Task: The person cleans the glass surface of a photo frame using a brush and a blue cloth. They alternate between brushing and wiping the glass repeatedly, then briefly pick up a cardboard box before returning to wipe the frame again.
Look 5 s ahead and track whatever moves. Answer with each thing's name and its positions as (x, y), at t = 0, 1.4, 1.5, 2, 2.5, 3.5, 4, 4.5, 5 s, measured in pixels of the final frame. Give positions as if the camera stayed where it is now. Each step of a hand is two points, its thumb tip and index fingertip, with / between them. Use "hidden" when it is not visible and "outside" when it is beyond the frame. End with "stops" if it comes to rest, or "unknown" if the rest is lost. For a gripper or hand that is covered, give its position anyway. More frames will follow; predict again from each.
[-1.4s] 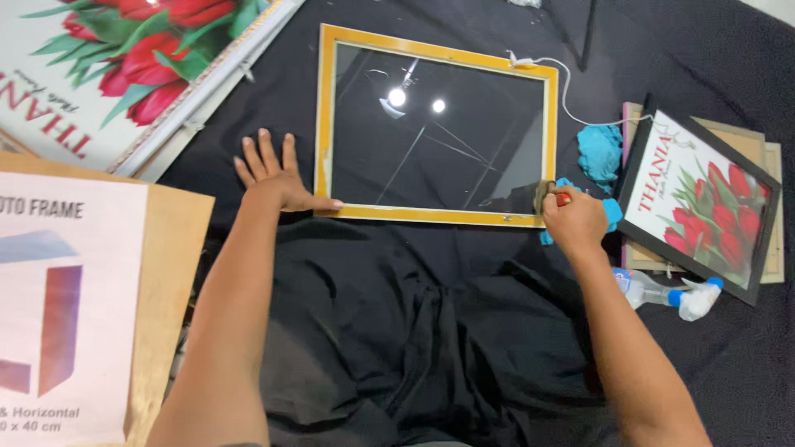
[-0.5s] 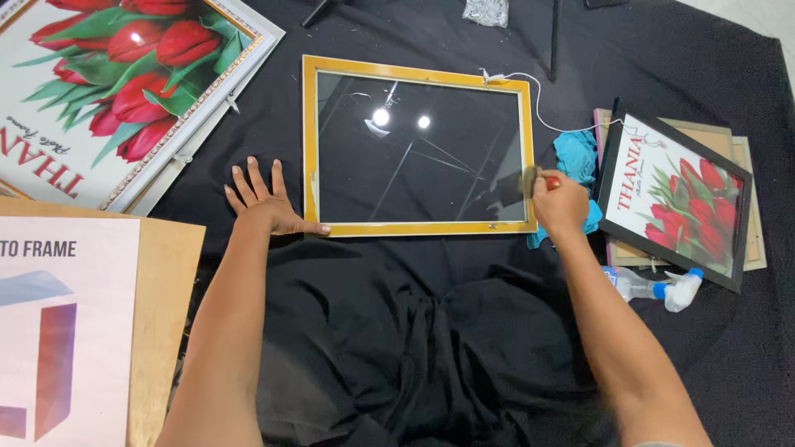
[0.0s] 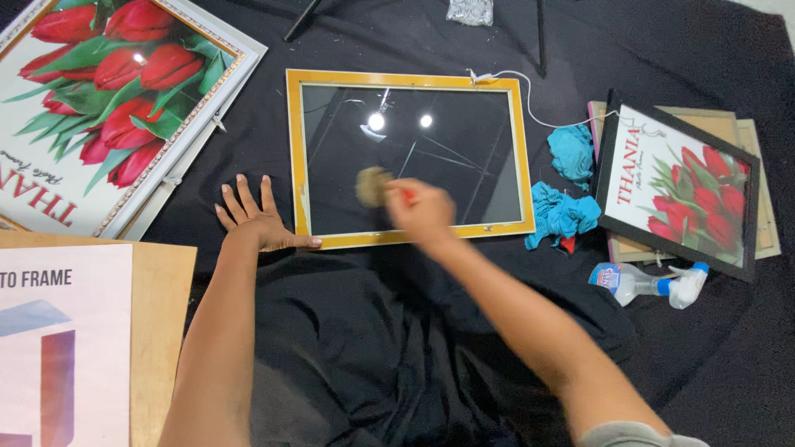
wooden paintbrush with red-tipped handle: (385, 190) (423, 135) (453, 121) (511, 251) (480, 273) (471, 282) stops
blue cloth: (562, 214) (562, 214) (562, 214) (562, 214) (562, 214) (551, 207) (477, 226) (437, 239) (433, 245)
left hand: (320, 249)/(262, 178) (308, 260)/(250, 188) (306, 259)/(248, 188) (309, 242)/(246, 168) (338, 216)/(307, 168) (418, 253)/(410, 232) (409, 233)/(425, 216) (411, 225)/(425, 222) (410, 218)/(425, 218)
right hand: (394, 192)/(394, 189) (424, 141)/(420, 135) (455, 120)/(449, 120) (490, 236)/(492, 229) (454, 233)/(458, 232) (582, 180)/(581, 195) (470, 221)/(464, 214) (438, 214)/(431, 215) (432, 221)/(426, 223)

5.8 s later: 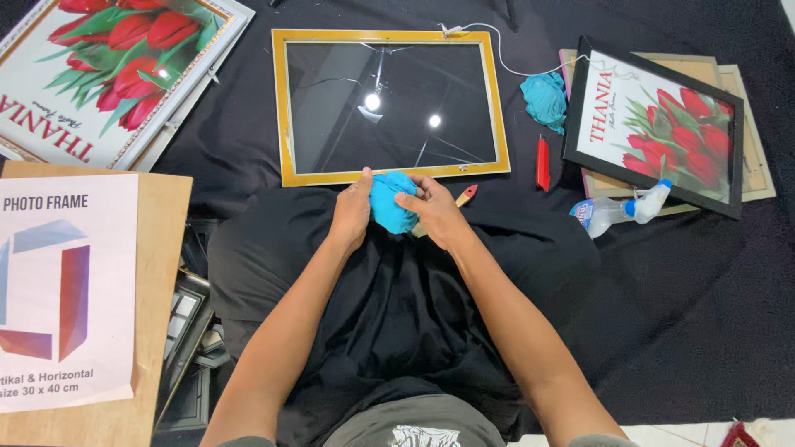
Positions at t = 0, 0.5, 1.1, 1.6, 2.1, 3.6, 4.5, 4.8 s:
blue cloth: (393, 202) (404, 208) (496, 128) (301, 169) (500, 147) (302, 128) (336, 103) (325, 103)
left hand: (366, 168)/(386, 181) (389, 192)/(407, 176) (314, 131)/(276, 119) (310, 155)/(288, 144) (308, 151)/(289, 142) (302, 149)/(290, 138) (304, 155)/(290, 142) (299, 157)/(282, 142)
right hand: (398, 195)/(398, 179) (427, 196)/(398, 188) (492, 137)/(506, 130) (305, 211)/(297, 185) (498, 164)/(505, 147) (312, 170)/(313, 142) (349, 133)/(351, 118) (340, 143)/(334, 118)

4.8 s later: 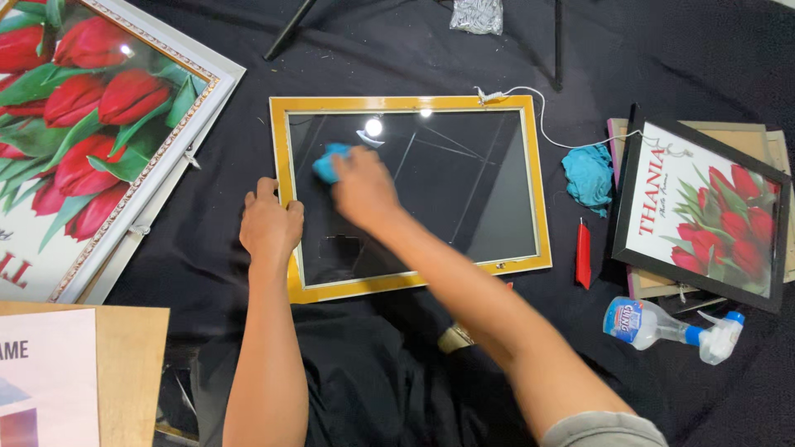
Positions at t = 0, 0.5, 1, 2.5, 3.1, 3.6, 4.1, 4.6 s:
blue cloth: (333, 163) (507, 132) (301, 145) (316, 137) (383, 231) (434, 205) (439, 207) (399, 209)
left hand: (294, 204)/(273, 184) (298, 204)/(278, 184) (302, 201)/(285, 189) (305, 197)/(295, 186) (304, 184)/(287, 172) (300, 186)/(281, 174) (294, 192)/(276, 178) (315, 186)/(295, 174)
right hand: (342, 188)/(336, 158) (505, 142)/(517, 131) (305, 167)/(300, 139) (327, 161)/(304, 131) (398, 251)/(375, 227) (436, 220)/(448, 208) (447, 221)/(437, 203) (371, 218)/(372, 190)

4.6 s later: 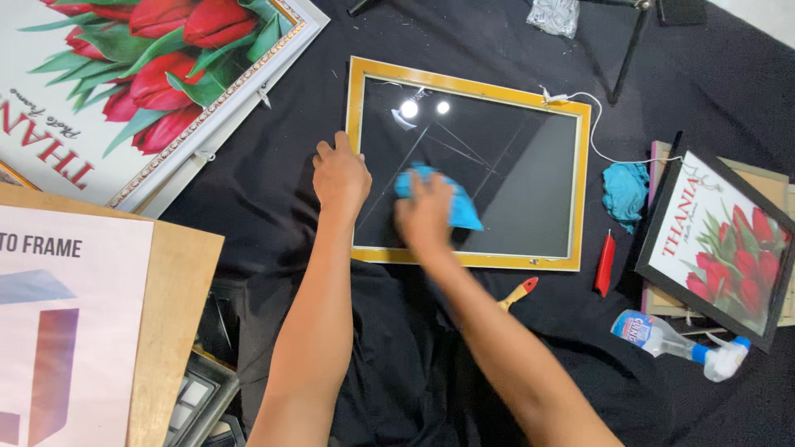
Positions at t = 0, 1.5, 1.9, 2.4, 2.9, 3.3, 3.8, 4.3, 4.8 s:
blue cloth: (437, 196) (463, 145) (515, 130) (407, 120) (552, 136) (371, 143) (560, 173) (380, 180) (546, 196)
left hand: (361, 158)/(343, 142) (347, 173)/(333, 160) (356, 170)/(341, 156) (349, 175)/(335, 162) (354, 170)/(338, 157) (351, 170)/(338, 155) (349, 165)/(334, 152) stops
right hand: (408, 200)/(415, 172) (466, 165)/(471, 140) (506, 139)/(523, 124) (405, 146)/(410, 115) (541, 140)/(557, 129) (360, 162)/(360, 131) (552, 183)/(564, 169) (364, 203)/(368, 173) (540, 210)/(552, 190)

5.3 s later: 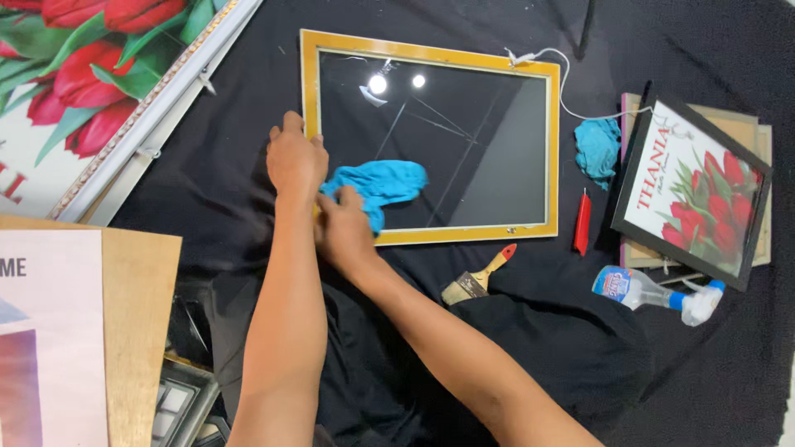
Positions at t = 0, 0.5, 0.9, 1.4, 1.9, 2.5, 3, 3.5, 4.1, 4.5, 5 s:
wooden paintbrush with red-tipped handle: (478, 279) (478, 279) (478, 279) (478, 279) (478, 279) (478, 279) (478, 279) (478, 279) (472, 272) (491, 286) (373, 234)
blue cloth: (373, 187) (470, 181) (366, 200) (516, 175) (377, 183) (536, 101) (356, 93) (600, 188) (614, 232) stops
left hand: (318, 136)/(301, 125) (314, 130)/(295, 116) (320, 132)/(299, 115) (311, 133)/(292, 115) (311, 141)/(294, 130) (304, 148)/(286, 134) (300, 153)/(284, 142) (300, 138)/(280, 124) (332, 185)/(292, 139) (316, 191)/(248, 106) (315, 230)/(261, 131)
right hand: (324, 220)/(317, 196) (472, 187)/(470, 174) (359, 208)/(366, 183) (500, 180)/(508, 159) (321, 211)/(327, 175) (506, 121)/(519, 100) (327, 136)/(321, 102) (572, 178)/(582, 164) (444, 219)/(473, 211) (472, 215)/(470, 221) (349, 199)/(346, 184)

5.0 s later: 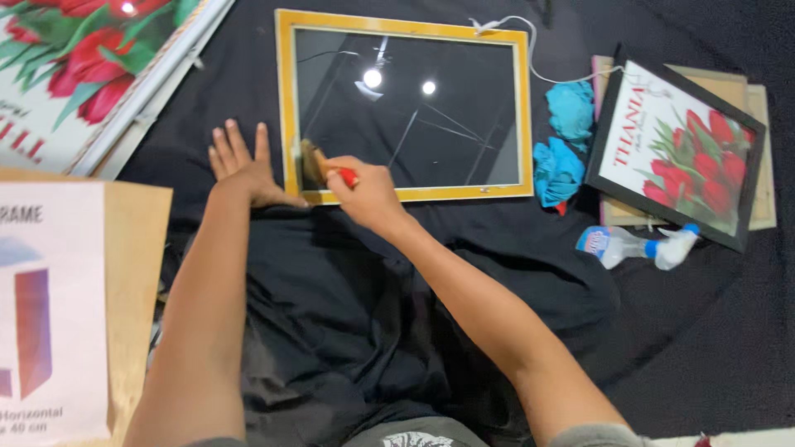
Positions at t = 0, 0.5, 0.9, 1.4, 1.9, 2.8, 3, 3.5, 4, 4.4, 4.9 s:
wooden paintbrush with red-tipped handle: (324, 168) (519, 144) (553, 152) (568, 127) (367, 159) (504, 106) (454, 84) (512, 83) (426, 100) (409, 70) (517, 76)
left hand: (310, 210)/(259, 121) (305, 213)/(250, 128) (292, 222)/(236, 138) (288, 218)/(231, 141) (305, 199)/(247, 136) (322, 194)/(261, 131) (322, 196)/(262, 133) (321, 199)/(261, 135) (316, 201)/(256, 137) (319, 205)/(258, 138) (322, 204)/(263, 139)
right hand: (333, 172)/(332, 160) (512, 151)/(506, 150) (529, 154)/(526, 159) (541, 129)/(546, 129) (366, 178)/(362, 171) (519, 106)/(516, 107) (470, 102)/(470, 96) (520, 85)/(521, 83) (437, 118)/(435, 113) (423, 94)/(424, 90) (529, 80)/(535, 73)

